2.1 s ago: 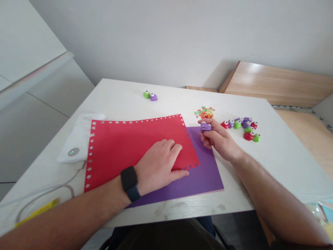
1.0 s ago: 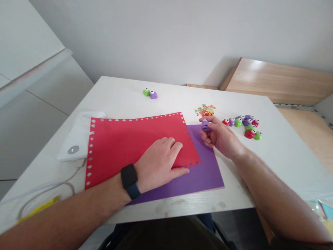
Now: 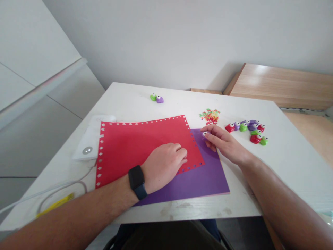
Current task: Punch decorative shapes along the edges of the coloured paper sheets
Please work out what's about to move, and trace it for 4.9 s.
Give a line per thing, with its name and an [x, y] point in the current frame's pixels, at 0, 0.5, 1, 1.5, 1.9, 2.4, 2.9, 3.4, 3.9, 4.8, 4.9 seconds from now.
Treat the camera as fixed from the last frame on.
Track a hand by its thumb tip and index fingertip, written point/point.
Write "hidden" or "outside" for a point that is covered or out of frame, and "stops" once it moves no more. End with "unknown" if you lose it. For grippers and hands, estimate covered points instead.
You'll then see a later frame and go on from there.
purple craft punch: [206, 135] [205, 137] [204, 138] [204, 141] [204, 140] [205, 142] [203, 143] [201, 143] [198, 145] stops
left hand: [186, 160]/[182, 161] [192, 169]/[185, 156] [186, 154]/[184, 153] [186, 153]/[184, 152] [186, 154]/[184, 152] [186, 154]/[184, 153] [187, 155]/[186, 152] [188, 155]/[189, 149] [188, 156]/[188, 148] [190, 160]/[185, 156] [190, 160]/[185, 156]
right hand: [205, 134]/[202, 132] [203, 136]/[201, 133] [203, 137]/[202, 135] [204, 138]/[199, 138] [205, 138]/[200, 138] [205, 138]/[200, 139] [203, 141]/[200, 140] [202, 146]/[199, 134] [197, 147]/[197, 140] [198, 148]/[194, 145] [198, 148]/[194, 144]

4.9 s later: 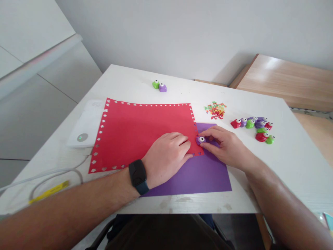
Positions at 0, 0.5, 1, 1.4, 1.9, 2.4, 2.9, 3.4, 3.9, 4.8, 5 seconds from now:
left hand: [192, 155]/[187, 150] [192, 155]/[188, 150] [192, 153]/[189, 147] [193, 136]/[194, 132] [218, 119]/[207, 123] [214, 121]/[204, 123] [211, 122]/[203, 126] [210, 122]/[201, 126] [196, 146]/[190, 139] [193, 153]/[188, 142] [193, 153]/[188, 143]
right hand: [202, 143]/[198, 139] [202, 142]/[198, 138] [203, 142]/[201, 132] [207, 133]/[211, 139] [204, 134]/[201, 137] [202, 135]/[198, 135] [200, 135]/[197, 135] [199, 135]/[198, 137] [201, 133]/[202, 142] [200, 143]/[198, 139] [200, 143]/[198, 138]

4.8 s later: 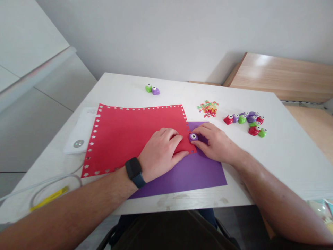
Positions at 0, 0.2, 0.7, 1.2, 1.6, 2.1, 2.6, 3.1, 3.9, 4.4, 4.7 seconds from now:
left hand: [187, 151]/[182, 141] [187, 151]/[182, 142] [188, 151]/[183, 142] [188, 151]/[184, 141] [185, 144]/[184, 139] [189, 140]/[195, 134] [187, 144]/[193, 134] [188, 145]/[193, 135] [188, 153]/[185, 141] [188, 152]/[183, 144] [190, 155]/[184, 141]
right hand: [194, 141]/[192, 137] [194, 141]/[191, 136] [193, 141]/[192, 137] [194, 142]/[192, 136] [195, 133]/[201, 137] [194, 133]/[199, 141] [194, 134]/[197, 141] [194, 134]/[198, 141] [194, 140]/[192, 137] [197, 138]/[194, 134] [195, 138]/[194, 134]

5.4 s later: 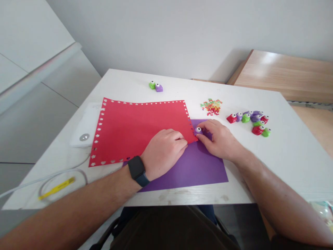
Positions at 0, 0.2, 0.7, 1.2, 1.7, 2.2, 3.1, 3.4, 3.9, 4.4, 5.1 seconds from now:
purple craft punch: [198, 131] [198, 131] [200, 129] [203, 123] [202, 126] [196, 131] [196, 130] [218, 111] [235, 103] [227, 107] [202, 134]
left hand: [186, 145]/[184, 148] [186, 145]/[184, 148] [186, 146]/[184, 149] [188, 149]/[184, 150] [191, 143]/[188, 141] [188, 132]/[189, 133] [185, 134]/[187, 137] [190, 132]/[191, 134] [204, 108]/[203, 111] [201, 123]/[198, 116] [189, 149]/[184, 136]
right hand: [199, 135]/[197, 131] [199, 135]/[197, 131] [200, 132]/[199, 128] [204, 122]/[203, 122] [206, 121]/[202, 125] [198, 127]/[195, 130] [200, 126]/[197, 129] [225, 107]/[221, 110] [241, 98]/[237, 103] [226, 104]/[226, 106] [203, 137]/[200, 133]

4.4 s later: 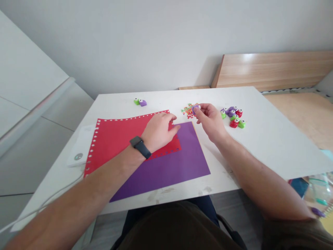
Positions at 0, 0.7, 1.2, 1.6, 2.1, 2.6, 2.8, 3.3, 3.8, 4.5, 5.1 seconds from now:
purple craft punch: [196, 109] [182, 136] stops
left hand: [179, 127]/[177, 121] [172, 151]/[167, 141] [172, 151]/[167, 142] [171, 150]/[167, 142] [171, 150]/[167, 143] stops
right hand: [193, 107]/[197, 108] [183, 138]/[179, 136] stops

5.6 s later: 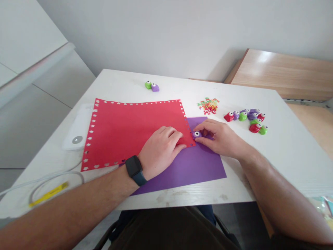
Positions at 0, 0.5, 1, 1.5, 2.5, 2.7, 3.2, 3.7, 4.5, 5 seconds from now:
left hand: [184, 145]/[181, 141] [184, 146]/[181, 141] [185, 146]/[181, 140] [185, 146]/[181, 141] [183, 135]/[184, 134] [184, 132]/[185, 131] [198, 112]/[193, 115] [200, 116]/[194, 120] [187, 136]/[188, 133] [186, 146]/[183, 137]
right hand: [198, 138]/[194, 134] [197, 140]/[192, 135] [195, 140]/[190, 134] [196, 140]/[191, 135] [197, 141]/[192, 134] [196, 142]/[191, 135] [198, 140]/[200, 137] [202, 132]/[204, 134] [191, 134]/[201, 139] [191, 134]/[201, 140]

